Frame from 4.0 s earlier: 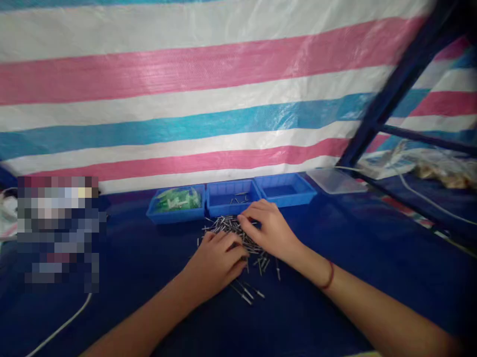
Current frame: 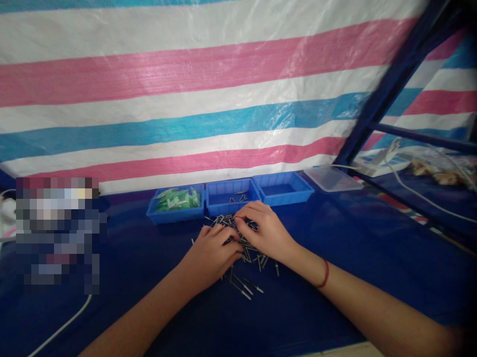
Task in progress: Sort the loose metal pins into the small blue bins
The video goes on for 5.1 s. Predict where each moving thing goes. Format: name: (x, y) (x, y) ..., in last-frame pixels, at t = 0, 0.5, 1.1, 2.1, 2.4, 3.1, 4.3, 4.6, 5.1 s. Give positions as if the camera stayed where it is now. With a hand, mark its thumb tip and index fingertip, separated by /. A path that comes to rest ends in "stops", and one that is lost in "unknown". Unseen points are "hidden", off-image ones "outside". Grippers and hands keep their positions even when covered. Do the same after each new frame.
metal pin: hidden (223, 220) (229, 222) (242, 196) hidden hidden hidden hidden hidden
metal pin: hidden hidden hidden hidden hidden hidden (231, 223) (229, 222) (239, 193)
left hand: (240, 255)/(240, 253) (224, 225)/(226, 223) (229, 229)/(232, 230) (235, 238)/(241, 236) (245, 264)/(249, 261) (244, 255)/(244, 259) (230, 232)/(233, 229) (227, 227)/(228, 227) (233, 235)/(238, 227)
right hand: (239, 220)/(236, 225) (241, 220)/(234, 217) (234, 223)/(232, 224) (245, 199)/(246, 199) (245, 206)/(243, 204) (240, 217)/(235, 216) (234, 225)/(230, 225) (236, 224)/(230, 224) (245, 199)/(242, 197)

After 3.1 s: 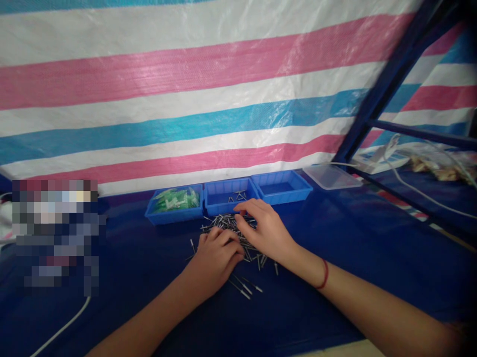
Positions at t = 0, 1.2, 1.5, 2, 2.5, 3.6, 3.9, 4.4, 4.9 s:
metal pin: hidden (229, 224) (227, 223) (237, 193) hidden hidden hidden hidden hidden
left hand: (242, 256)/(243, 259) (229, 232)/(231, 229) (225, 228)/(226, 227) (231, 236)/(236, 228) (243, 259)/(245, 259) (222, 227)/(227, 226) (225, 230)/(231, 230) (225, 228)/(226, 225) (225, 227)/(227, 221)
right hand: (238, 218)/(233, 217) (232, 226)/(228, 225) (234, 224)/(228, 225) (243, 199)/(240, 198) (239, 213)/(234, 212) (233, 224)/(233, 235) (230, 229)/(229, 234) (228, 230)/(228, 237) (231, 220)/(234, 223)

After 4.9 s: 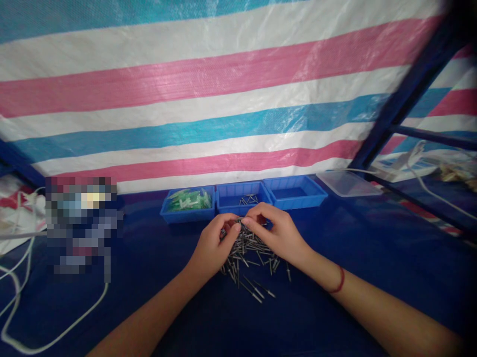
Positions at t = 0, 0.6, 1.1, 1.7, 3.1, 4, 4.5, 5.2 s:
left hand: (238, 227)/(240, 222) (258, 269)/(253, 263) (240, 231)/(242, 235) (237, 226)/(241, 226) (259, 270)/(256, 266) (242, 231)/(246, 231) (243, 233)/(242, 232) (267, 284)/(266, 266)
right hand: (245, 220)/(249, 224) (251, 215)/(247, 212) (246, 230)/(240, 232) (245, 230)/(244, 235) (251, 213)/(246, 206) (248, 225)/(247, 229) (246, 228)/(241, 228) (251, 209)/(249, 204)

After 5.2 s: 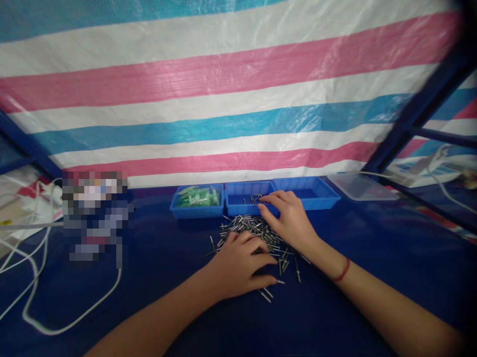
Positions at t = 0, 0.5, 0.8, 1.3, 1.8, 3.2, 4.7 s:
metal pin: (277, 281) (277, 275) (277, 278) (271, 256) (251, 227) (250, 221) (253, 227)
left hand: (278, 283)/(277, 265) (273, 272)/(283, 271) (277, 280)/(275, 275) (271, 258)/(269, 259) (249, 227)/(254, 226) (248, 221)/(250, 221) (248, 231)/(253, 229)
right hand: (262, 207)/(260, 203) (261, 215)/(256, 213) (259, 220)/(253, 219) (262, 217)/(258, 222) (254, 231)/(256, 240) (254, 227)/(252, 231) (266, 236)/(267, 239)

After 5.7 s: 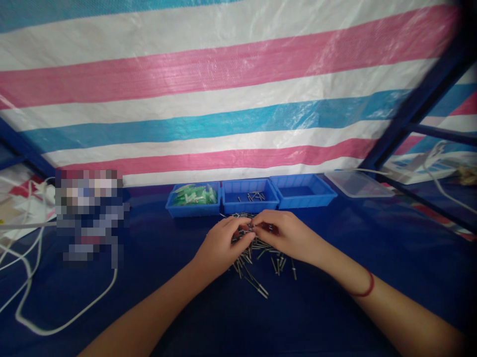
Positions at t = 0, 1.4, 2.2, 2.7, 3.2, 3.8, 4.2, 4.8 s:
metal pin: (251, 227) (260, 195) hidden hidden hidden hidden hidden hidden
metal pin: hidden hidden (246, 218) (250, 220) (247, 221) (266, 196) hidden hidden
metal pin: (259, 286) (259, 286) (259, 286) (259, 286) (259, 286) (259, 286) (257, 258) (253, 223)
left hand: (253, 236)/(256, 226) (253, 237)/(255, 237) (243, 221)/(245, 224) (248, 228)/(248, 226) (244, 225)/(243, 227) (268, 259)/(275, 254) (275, 273)/(272, 272) (252, 228)/(260, 223)
right hand: (256, 231)/(252, 234) (263, 201)/(261, 194) (256, 222)/(253, 224) (254, 222)/(250, 224) (254, 223)/(248, 227) (268, 198)/(269, 207) (260, 212)/(256, 214) (261, 214)/(256, 218)

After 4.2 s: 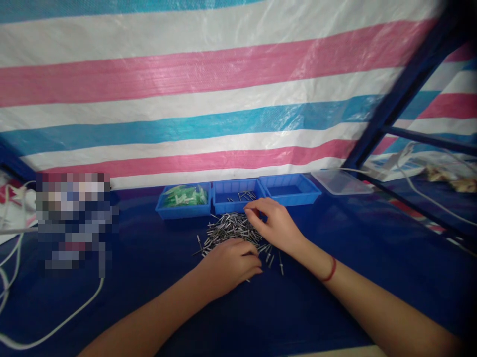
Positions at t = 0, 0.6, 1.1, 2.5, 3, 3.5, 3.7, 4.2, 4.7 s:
metal pin: (246, 256) (242, 222) (240, 214) (239, 218) hidden hidden hidden hidden hidden
left hand: (263, 271)/(260, 270) (240, 228)/(248, 223) (238, 218)/(245, 212) (235, 222)/(239, 222) (251, 249)/(259, 250) (258, 267)/(259, 256) (251, 253)/(254, 251) (238, 222)/(238, 217) (239, 223)/(242, 217)
right hand: (249, 211)/(245, 214) (250, 213)/(246, 218) (247, 218)/(241, 219) (243, 223)/(244, 224) (251, 205)/(246, 193) (245, 223)/(235, 212) (244, 223)/(235, 213) (242, 219)/(242, 221) (243, 217)/(242, 220)

